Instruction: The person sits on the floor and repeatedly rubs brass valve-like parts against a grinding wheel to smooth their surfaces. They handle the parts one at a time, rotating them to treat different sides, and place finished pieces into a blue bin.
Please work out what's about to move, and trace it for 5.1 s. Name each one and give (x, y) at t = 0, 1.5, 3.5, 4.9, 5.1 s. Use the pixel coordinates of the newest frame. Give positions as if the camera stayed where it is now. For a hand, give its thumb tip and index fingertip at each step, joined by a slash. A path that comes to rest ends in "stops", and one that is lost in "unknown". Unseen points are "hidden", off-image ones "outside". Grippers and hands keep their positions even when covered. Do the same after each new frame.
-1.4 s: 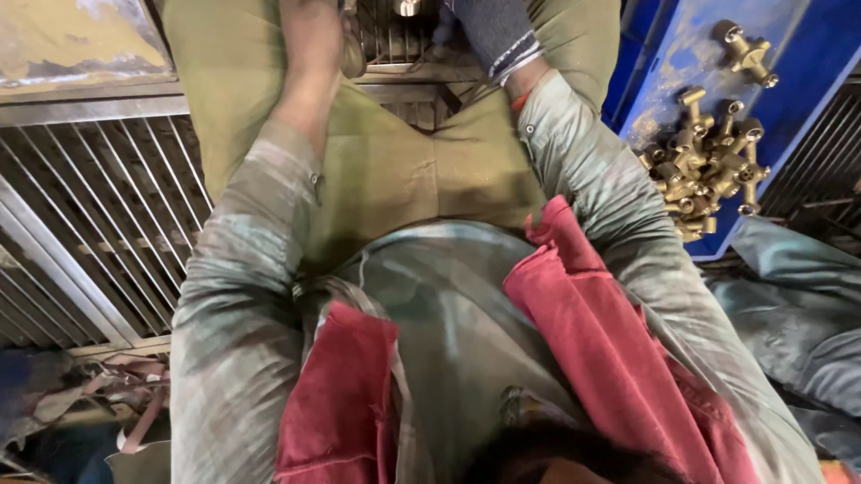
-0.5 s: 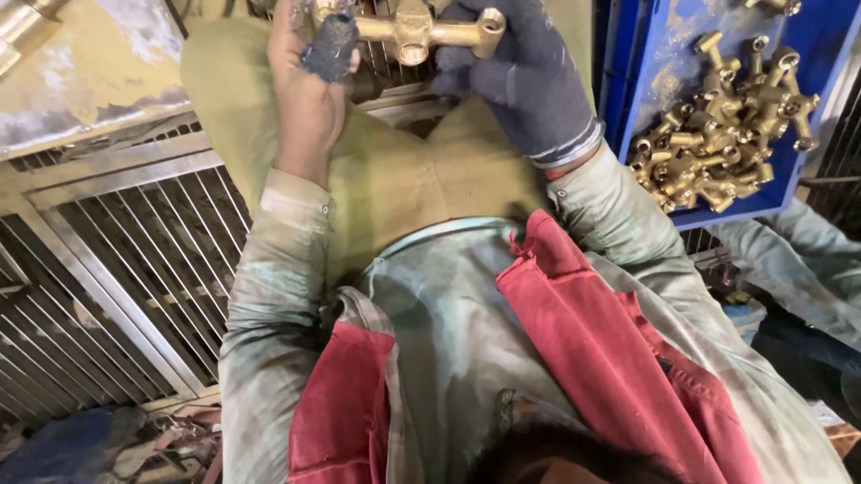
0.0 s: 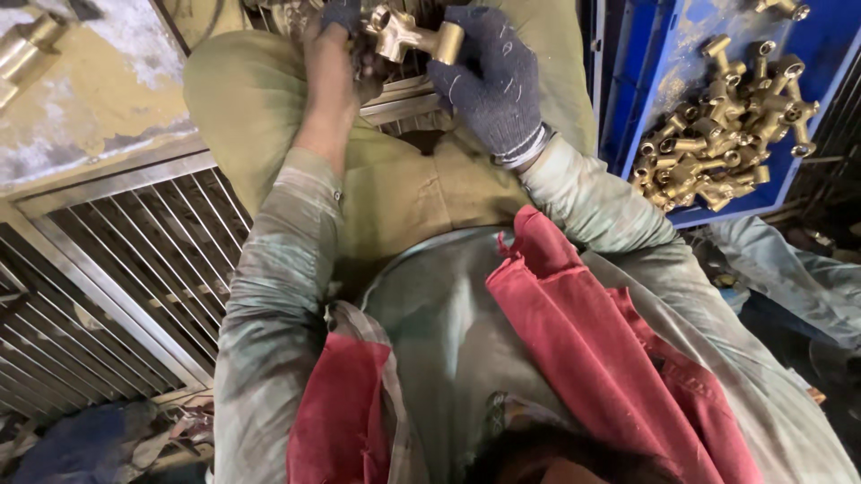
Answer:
brass valve body: (397, 34) (372, 12) (368, 21) (383, 17) (423, 86)
left hand: (345, 22)/(350, 11) (324, 50)/outside (321, 49)/(313, 18) (294, 12)/(308, 26) (339, 42)/(341, 43)
right hand: (440, 66)/(452, 20) (436, 29)/(438, 38) (397, 17)/(403, 27) unknown

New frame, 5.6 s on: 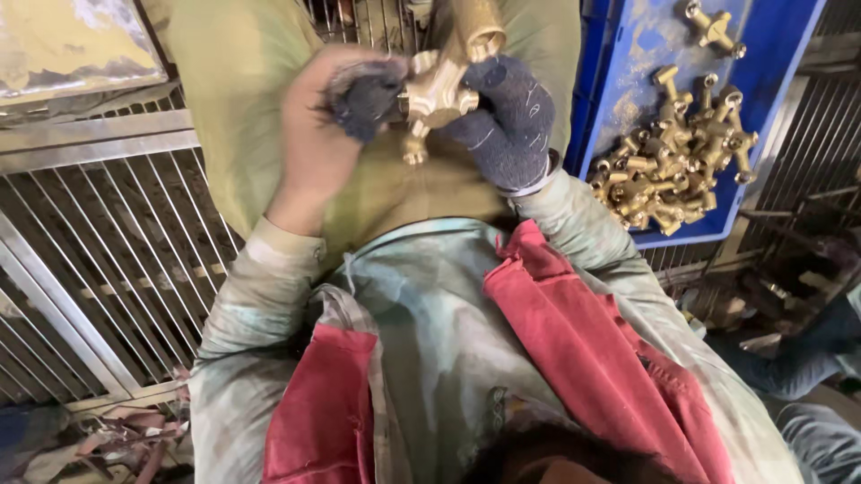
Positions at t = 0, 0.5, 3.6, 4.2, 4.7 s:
brass valve body: (439, 89) (387, 9) hidden hidden hidden
brass valve body: (714, 30) (714, 30) outside (405, 102) (425, 69)
left hand: (384, 97)/(385, 60) (350, 22)/(359, 6) (288, 8)/outside (345, 73)/(360, 64) (372, 73)/(381, 30)
right hand: (448, 118)/(469, 79) (407, 25)/(412, 11) outside (443, 121)/(412, 99) (440, 85)/(452, 41)

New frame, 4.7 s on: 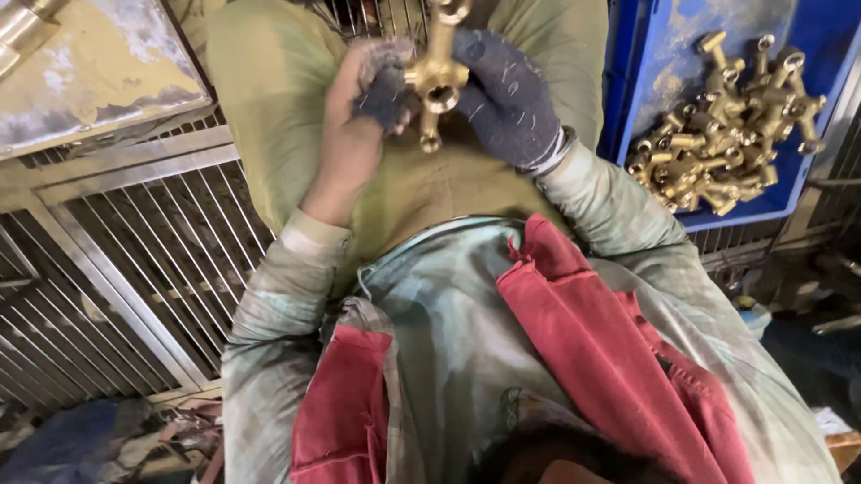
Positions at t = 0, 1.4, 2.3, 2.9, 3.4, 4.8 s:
brass valve body: (437, 78) (389, 26) (362, 6) (364, 14) (406, 6) (379, 16)
left hand: (386, 89)/(389, 46) (356, 48)/(359, 26) (298, 8)/(317, 10) (353, 45)/(319, 2) (351, 36)/(328, 1) (319, 32)/(337, 28)
right hand: (455, 91)/(461, 45) (412, 44)/(408, 18) outside/(414, 10) outside outside outside

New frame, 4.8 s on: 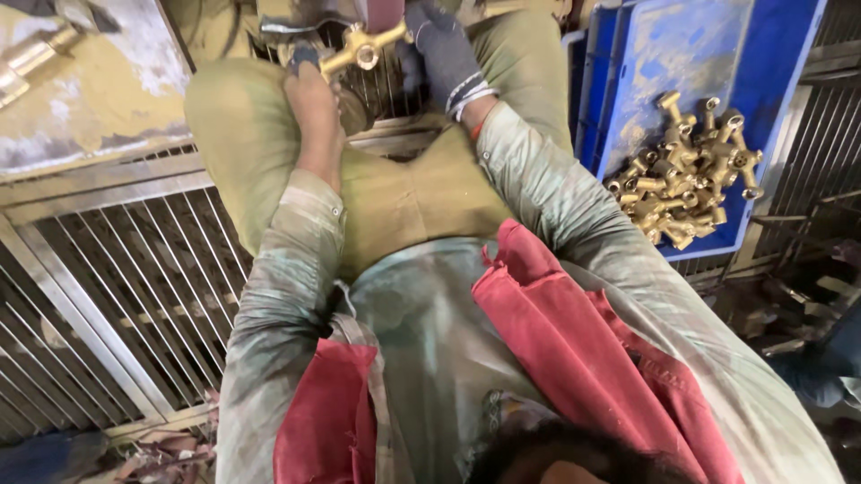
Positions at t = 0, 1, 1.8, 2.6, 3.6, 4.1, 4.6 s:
brass valve body: (363, 48) (380, 34) (377, 38) (342, 40) (373, 47) (426, 93) (360, 28)
left hand: (306, 60)/(323, 58) (313, 45)/(308, 16) (306, 51)/(298, 28) (288, 47)/(284, 19) (328, 36)/(336, 40) (349, 49)/(365, 56) (272, 28)/(286, 28)
right hand: (411, 12)/(406, 26) (411, 21)/(412, 24) (405, 22)/(409, 36) (379, 31)/(371, 37) (404, 50)/(396, 47) (429, 69)/(425, 51) (427, 14)/(415, 26)

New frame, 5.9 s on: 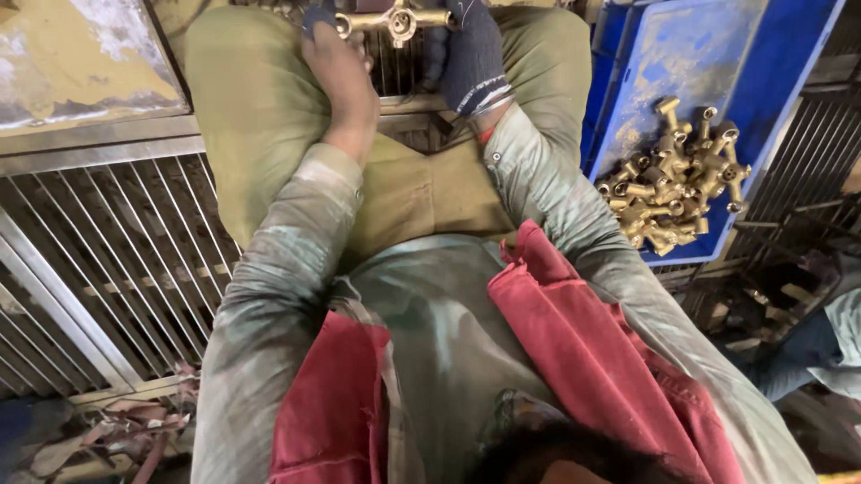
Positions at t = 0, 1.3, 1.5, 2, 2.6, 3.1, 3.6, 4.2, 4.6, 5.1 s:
brass valve body: (400, 21) (354, 22) (379, 31) (391, 18) (452, 65) (436, 98) (385, 33) (383, 43) (390, 30) (384, 37)
left hand: (323, 24)/(333, 18) (309, 31)/outside (340, 40)/(336, 20) (320, 18)/(334, 19) (331, 56)/(344, 40) (374, 125)/(399, 75) (350, 52)/(358, 27) (357, 41)/(362, 24) (356, 37)/(365, 22) (351, 46)/(357, 21)
right hand: outside/(445, 18) (388, 1)/(382, 15) (408, 12)/(405, 22) (440, 14)/(437, 37) (462, 107)/(445, 71) (420, 110)/(455, 34) (391, 69)/(385, 47) (400, 34)/(397, 51) (401, 60)/(405, 10) (394, 40)/(400, 57)

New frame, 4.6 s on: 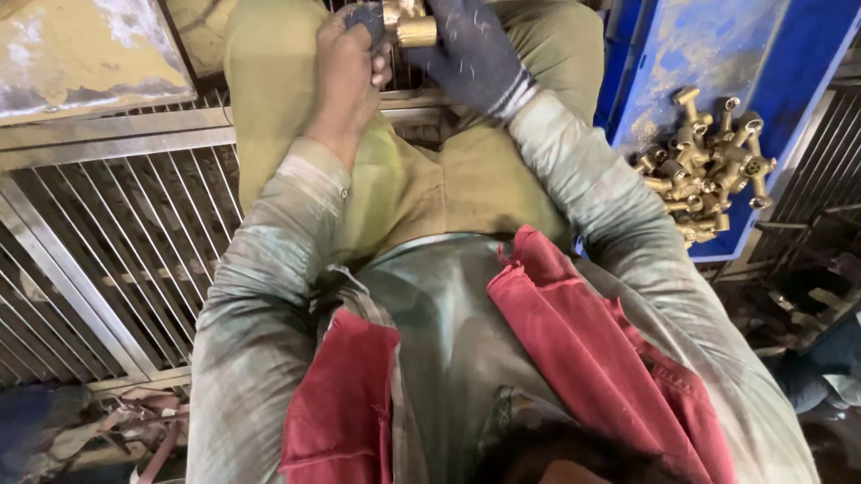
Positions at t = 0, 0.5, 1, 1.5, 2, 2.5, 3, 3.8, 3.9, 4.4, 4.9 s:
brass valve body: (406, 20) (400, 29) (436, 30) (411, 30) (405, 22) (449, 16) (442, 37) (407, 27) (407, 26) (425, 18) (413, 14)
left hand: (372, 29)/(381, 13) (367, 38)/(372, 13) (364, 37)/(369, 17) (371, 45)/(382, 14) (369, 46)/(372, 23) (372, 78)/(375, 32) (360, 64)/(339, 12) (341, 27)/(349, 8) (339, 28)/(348, 14) (350, 55)/outside (345, 9)/outside
right hand: (417, 50)/outside (409, 31)/(415, 48) (438, 61)/(432, 37) (431, 42)/(432, 14) (428, 44)/(426, 28) (460, 63)/(457, 36) (476, 54)/(486, 35) (434, 6)/(439, 27) (437, 2)/(439, 33) (450, 24)/outside outside/(450, 11)

